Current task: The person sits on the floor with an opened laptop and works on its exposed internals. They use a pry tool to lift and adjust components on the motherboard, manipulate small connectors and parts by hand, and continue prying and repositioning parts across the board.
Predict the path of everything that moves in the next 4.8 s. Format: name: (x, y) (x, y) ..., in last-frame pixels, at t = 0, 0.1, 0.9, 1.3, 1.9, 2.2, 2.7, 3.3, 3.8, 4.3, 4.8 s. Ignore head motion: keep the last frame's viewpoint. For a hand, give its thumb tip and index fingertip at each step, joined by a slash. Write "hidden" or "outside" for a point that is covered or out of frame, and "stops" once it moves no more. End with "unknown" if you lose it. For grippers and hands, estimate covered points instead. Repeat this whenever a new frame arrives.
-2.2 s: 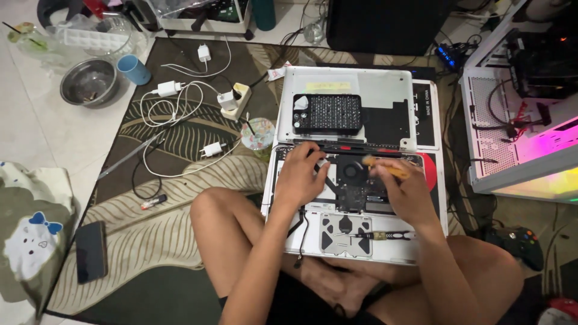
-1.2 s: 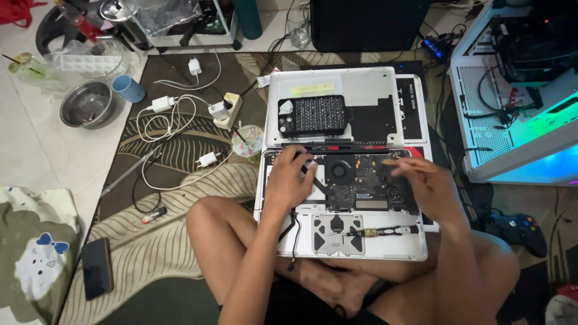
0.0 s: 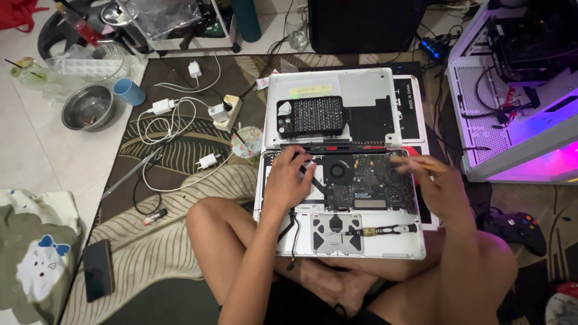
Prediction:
small orange-handled brush: (418, 163) (419, 164) (435, 171) (426, 177) (420, 179) (412, 187) (424, 175) (419, 178) (423, 171) (412, 177) (399, 173)
right hand: (411, 164)/(400, 159) (413, 163)/(404, 165) (428, 167)/(417, 175) (417, 174)/(412, 189) (413, 175)/(410, 190) (405, 183)/(402, 199) (416, 174)/(408, 184) (412, 172)/(408, 186) (416, 171)/(409, 184) (401, 173)/(402, 195) (393, 173)/(387, 185)

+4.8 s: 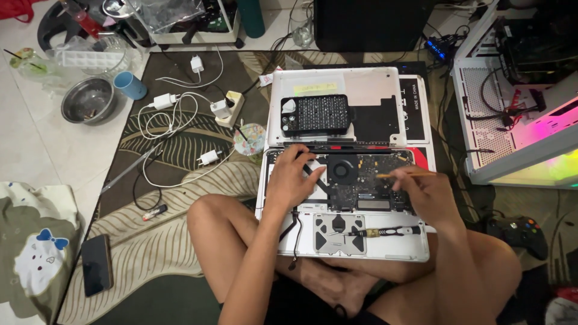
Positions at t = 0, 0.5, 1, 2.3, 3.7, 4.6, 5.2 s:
small orange-handled brush: (404, 175) (391, 183) (381, 188) (386, 188) (384, 189) (374, 193) (380, 190)
right hand: (398, 175)/(392, 186) (382, 184)/(380, 197) (373, 190)/(368, 197) (375, 188)/(376, 204) (375, 189)/(372, 203) (364, 194)/(362, 207) (369, 188)/(368, 206)

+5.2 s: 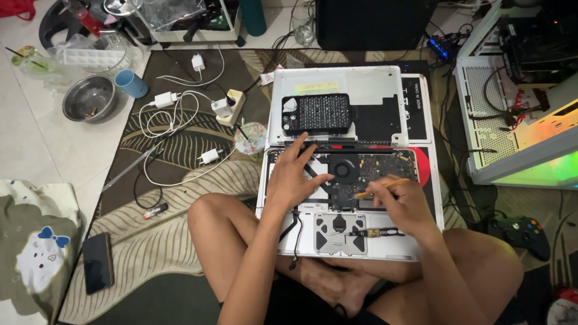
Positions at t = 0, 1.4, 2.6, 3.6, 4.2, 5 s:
small orange-handled brush: (381, 188) (359, 197) (359, 173) (356, 165) (381, 164) (431, 160)
left hand: (331, 179)/(313, 148) (327, 178)/(315, 156) (323, 174)/(313, 158) stops
right hand: (370, 186)/(370, 204) (350, 203)/(344, 201) (351, 180)/(345, 181) (350, 168)/(340, 167) (380, 158)/(371, 163) (427, 156)/(417, 164)

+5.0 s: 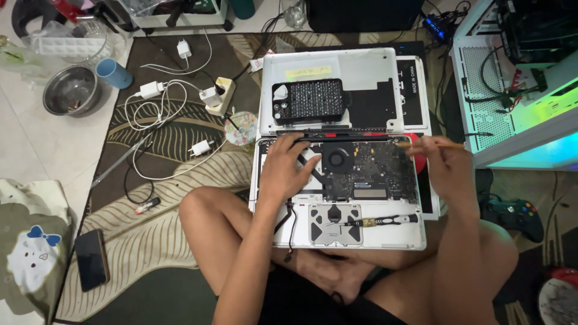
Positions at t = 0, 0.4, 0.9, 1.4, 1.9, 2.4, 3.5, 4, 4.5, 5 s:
small orange-handled brush: (430, 145) (435, 152) (442, 142) (424, 145) (421, 146) (419, 143) (416, 145) (405, 153) (441, 153) (434, 167)
right hand: (426, 141)/(415, 149) (428, 147)/(417, 158) (426, 145)/(427, 136) (408, 150)/(413, 144) (404, 150)/(410, 144) (404, 147)/(408, 141) (410, 154)/(404, 145) (403, 160)/(397, 151) (430, 152)/(422, 152) (428, 167)/(417, 172)

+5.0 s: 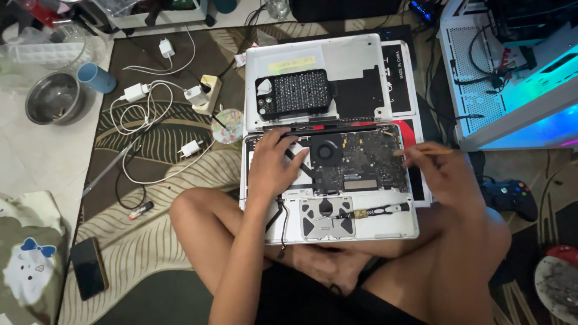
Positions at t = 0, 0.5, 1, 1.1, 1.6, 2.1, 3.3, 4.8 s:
small orange-handled brush: (423, 153) (422, 166) (400, 164) (402, 164) (396, 141) (381, 145) (387, 159) (339, 177)
right hand: (416, 153)/(405, 158) (414, 169)/(409, 179) (393, 163)/(389, 172) (390, 162)/(387, 170) (382, 139)/(376, 148) (369, 145)/(362, 148) (379, 154)/(375, 168) (329, 182)/(330, 186)

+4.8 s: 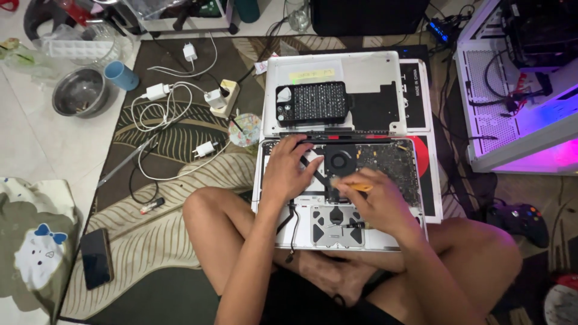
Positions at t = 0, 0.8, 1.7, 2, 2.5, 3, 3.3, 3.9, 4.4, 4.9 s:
small orange-handled brush: (352, 185) (374, 185) (385, 173) (384, 172) (385, 154) (415, 149) (425, 153) (446, 162) (438, 176) (435, 178)
right hand: (342, 189)/(343, 193) (359, 184)/(366, 201) (374, 171)/(369, 182) (369, 171)/(363, 173) (376, 159)/(367, 150) (405, 151)/(394, 149) (418, 150)/(407, 150) (439, 156)/(427, 163) (429, 172)/(422, 187) (426, 175)/(420, 185)

